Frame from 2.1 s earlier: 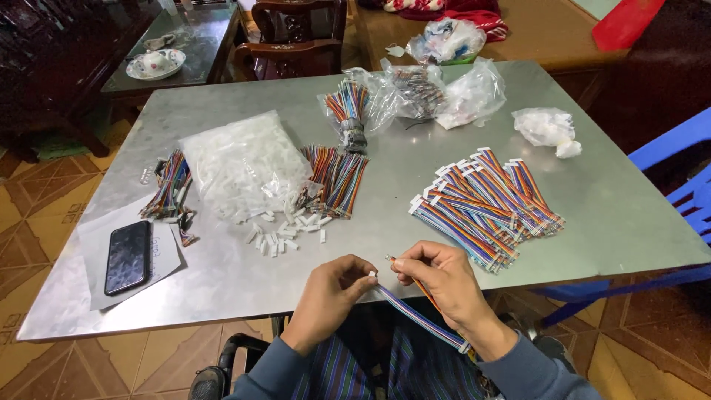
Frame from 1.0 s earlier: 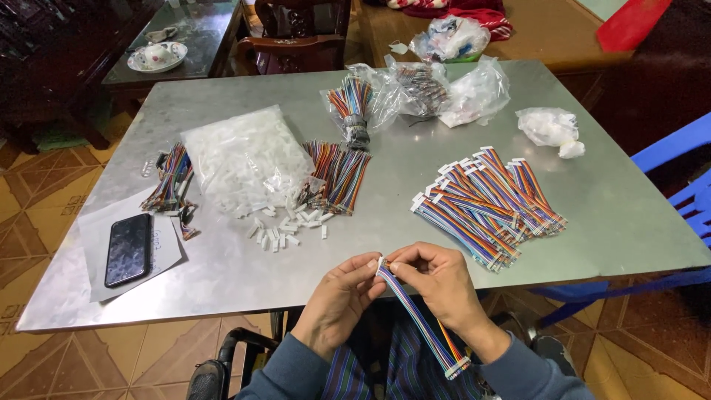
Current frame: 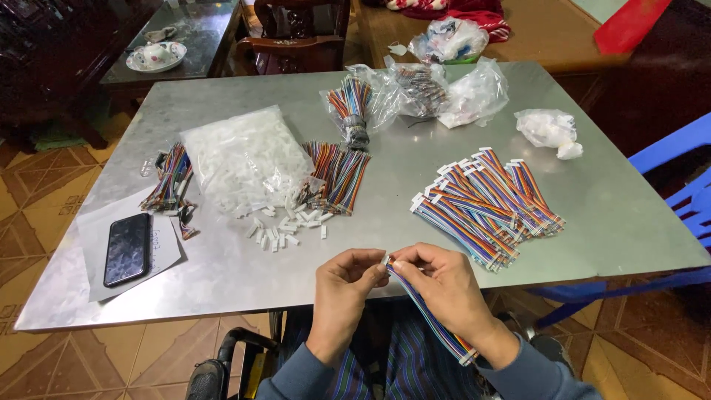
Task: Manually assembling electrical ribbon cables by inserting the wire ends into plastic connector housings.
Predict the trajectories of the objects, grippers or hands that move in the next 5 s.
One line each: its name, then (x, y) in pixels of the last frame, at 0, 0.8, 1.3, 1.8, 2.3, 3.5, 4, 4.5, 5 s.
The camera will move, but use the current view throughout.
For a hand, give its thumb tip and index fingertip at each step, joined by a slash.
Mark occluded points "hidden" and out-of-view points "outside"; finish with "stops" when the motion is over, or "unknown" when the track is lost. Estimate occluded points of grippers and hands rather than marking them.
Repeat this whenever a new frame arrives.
rainbow ribbon cable: (429, 313) (400, 292) (408, 294) (411, 281) (412, 263) (445, 239) stops
rainbow ribbon cable: hidden hidden hidden hidden hidden (397, 232) (396, 247) (409, 256) (407, 283)
left hand: (385, 265)/(385, 255) (372, 268)/(377, 259) (367, 255)/(373, 273) (368, 239)/(372, 257) (368, 201)/(360, 211) (391, 270)/(392, 277) (390, 277)/(390, 287) (393, 292)/(392, 298) (393, 328)/(389, 333)
right hand: (394, 263)/(389, 267) (384, 270)/(378, 269) (380, 278)/(384, 286) (396, 276)/(408, 281) (407, 257)/(413, 264) (391, 264)/(396, 274) (403, 270)/(400, 275) (389, 274)/(398, 282) (408, 249)/(412, 250)

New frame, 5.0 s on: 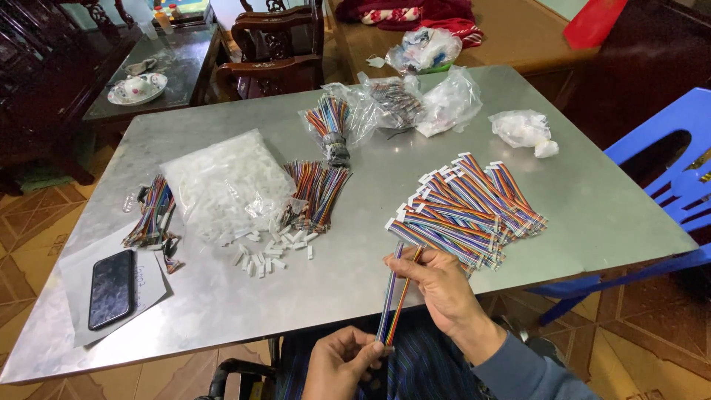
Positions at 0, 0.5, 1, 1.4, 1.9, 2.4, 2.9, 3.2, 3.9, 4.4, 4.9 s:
rainbow ribbon cable: (393, 296) (390, 334) (404, 329) (408, 310) (414, 303) (392, 283) (390, 286) (393, 287) (417, 315) (416, 314) (398, 291)
white plastic connector housing: hidden hidden hidden hidden (329, 253) (354, 273) (363, 276) (365, 278) (369, 284) (369, 277) (365, 276)
left hand: (384, 343)/(380, 349) (373, 288)/(371, 297) (367, 289)/(364, 301) (348, 273)/(326, 266) (327, 263)/(321, 270) (352, 274)/(361, 275) (359, 276)/(365, 266) (360, 277)/(367, 266) (364, 287)/(373, 274) (364, 280)/(371, 271) (360, 278)/(368, 269)
right hand: (391, 262)/(395, 262) (372, 302)/(390, 310) (369, 304)/(380, 311) (373, 277)/(380, 289) (379, 274)/(394, 290) (377, 277)/(376, 285) (374, 282)/(372, 288) (375, 284)/(377, 292) (376, 290)/(390, 299) (373, 289)/(382, 297) (371, 284)/(372, 294)

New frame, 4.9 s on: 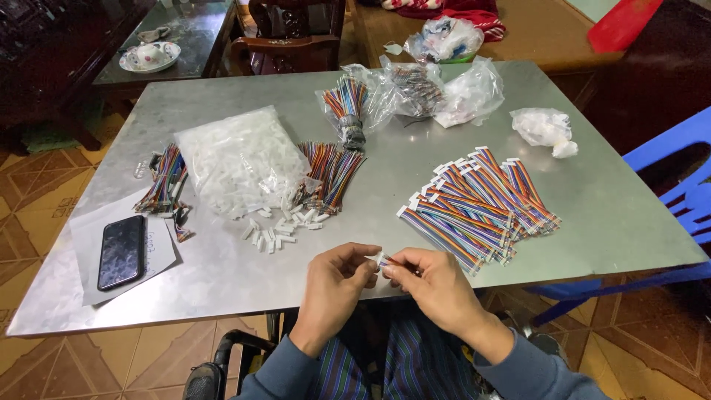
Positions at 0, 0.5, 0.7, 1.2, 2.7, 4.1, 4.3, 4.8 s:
rainbow ribbon cable: (411, 278) (396, 272) (399, 273) (412, 275) (402, 299) (402, 331) (408, 337) (401, 327)
white plastic connector housing: (379, 260) (381, 253) (384, 254) (407, 216) (384, 239) (358, 280) stops
left hand: (373, 262)/(382, 254) (377, 255)/(384, 267) (379, 255)/(385, 268) (417, 312)/(410, 327) (378, 306)/(361, 277) (388, 273)/(383, 278) stops
right hand: (384, 268)/(384, 279) (384, 266)/(378, 272) (385, 268)/(379, 273) (409, 230)/(399, 233) (395, 255)/(398, 262) (383, 283)/(388, 293) stops

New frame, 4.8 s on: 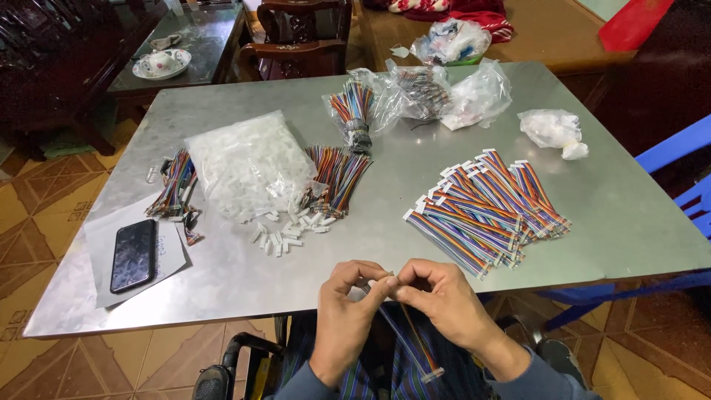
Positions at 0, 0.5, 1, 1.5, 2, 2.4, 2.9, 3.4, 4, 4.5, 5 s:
rainbow ribbon cable: (408, 331) (426, 330) (436, 317) (437, 324) (441, 327) (438, 327) (432, 316) (424, 305) (405, 295) (401, 296) (408, 291)
white plastic connector housing: (361, 283) (374, 282) (387, 280) (391, 274) (393, 276) (394, 273) (389, 271) (387, 272) (388, 268) (383, 270) (373, 263)
left hand: (395, 278)/(390, 283) (390, 270)/(381, 286) (386, 280)/(388, 279) (386, 274)/(389, 268) (389, 276)/(394, 271) (394, 278)/(396, 269) (388, 276)/(390, 268) (386, 278)/(389, 268) (383, 268)/(393, 276) (379, 270)/(384, 279) (374, 259)/(374, 281)
right hand: (391, 289)/(398, 298) (390, 282)/(387, 288) (403, 271)/(400, 278) (403, 275)/(401, 284) (405, 277)/(406, 285) (404, 278)/(403, 284) (398, 279)/(403, 287) (397, 275)/(394, 283) (394, 277)/(393, 285) (391, 281)/(386, 287) (391, 285)/(394, 298)

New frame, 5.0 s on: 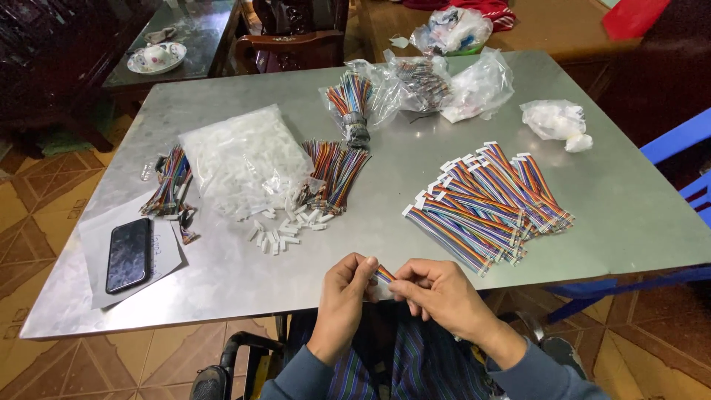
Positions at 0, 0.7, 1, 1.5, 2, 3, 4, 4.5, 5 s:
rainbow ribbon cable: (408, 291) (439, 231) (440, 231) (445, 236) stops
rainbow ribbon cable: hidden hidden hidden (387, 228) (389, 236) (389, 242) (408, 267) (409, 295) (402, 316)
white plastic connector housing: (371, 262) (408, 210) (409, 209) (407, 208) stops
left hand: (373, 258)/(373, 280) (341, 210)/(326, 198) (337, 208)/(332, 205) (373, 248)/(363, 254) (400, 292)/(379, 283) (382, 279)/(387, 290) (392, 310)/(393, 319) (379, 301)/(378, 294) (380, 275)/(384, 275)
right hand: (390, 285)/(394, 298) (431, 239)/(430, 230) (433, 239)/(432, 230) (388, 238)/(379, 246) (386, 261)/(392, 262) (394, 273)/(389, 277) (398, 255)/(409, 264) (390, 265)/(412, 271) (382, 284)/(397, 295)

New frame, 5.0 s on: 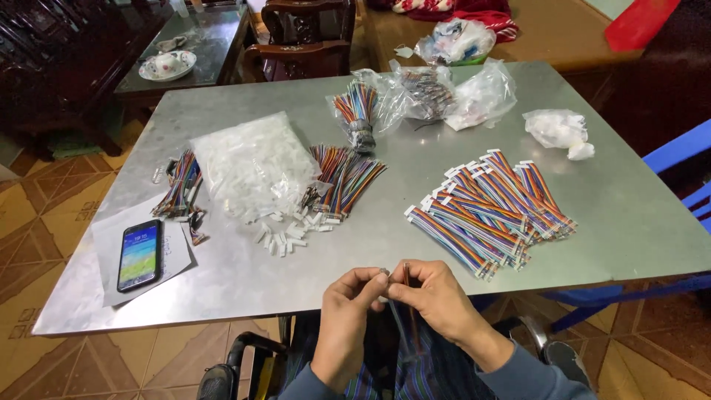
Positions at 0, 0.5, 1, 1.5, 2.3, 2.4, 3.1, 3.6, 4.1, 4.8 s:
rainbow ribbon cable: (405, 317) (419, 323) (425, 299) (430, 293) (413, 277) (413, 278) (415, 279) (413, 278) (404, 279) (411, 279)
left hand: (384, 277)/(388, 277) (393, 282)/(387, 288) (320, 256)/(317, 242) (332, 254)/(330, 241) (377, 267)/(383, 252) (377, 267)/(383, 255) (385, 277)/(389, 261) (383, 271)/(389, 258) stops
right hand: (386, 286)/(401, 296) (386, 296)/(410, 302) (390, 270)/(394, 278) (392, 268)/(399, 275) (392, 273)/(392, 279) (391, 273)/(395, 283) (395, 279)/(404, 287) (396, 273)/(404, 288) (396, 274)/(397, 276) (394, 272)/(394, 276)

